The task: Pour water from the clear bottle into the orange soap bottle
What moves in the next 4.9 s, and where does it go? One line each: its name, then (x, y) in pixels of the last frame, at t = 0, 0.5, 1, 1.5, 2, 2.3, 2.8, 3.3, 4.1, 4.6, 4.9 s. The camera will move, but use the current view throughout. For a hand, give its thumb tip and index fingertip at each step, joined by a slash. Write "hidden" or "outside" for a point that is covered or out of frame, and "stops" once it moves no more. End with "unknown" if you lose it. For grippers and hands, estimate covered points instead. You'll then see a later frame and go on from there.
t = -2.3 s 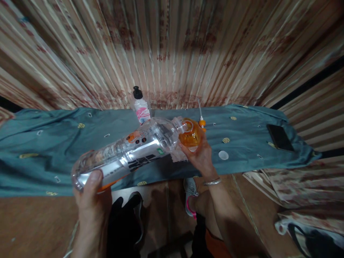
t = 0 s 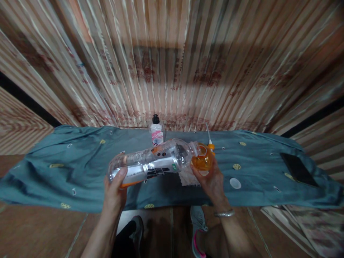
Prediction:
left hand: (128, 164)/(124, 161) (125, 170)/(122, 163) (120, 172)/(119, 164) (124, 172)/(120, 163) (128, 171)/(122, 161) (128, 172)/(121, 160) (126, 173)/(120, 161) (124, 174)/(117, 162) (124, 175)/(116, 161) (125, 174)/(119, 162) (126, 173)/(120, 162)

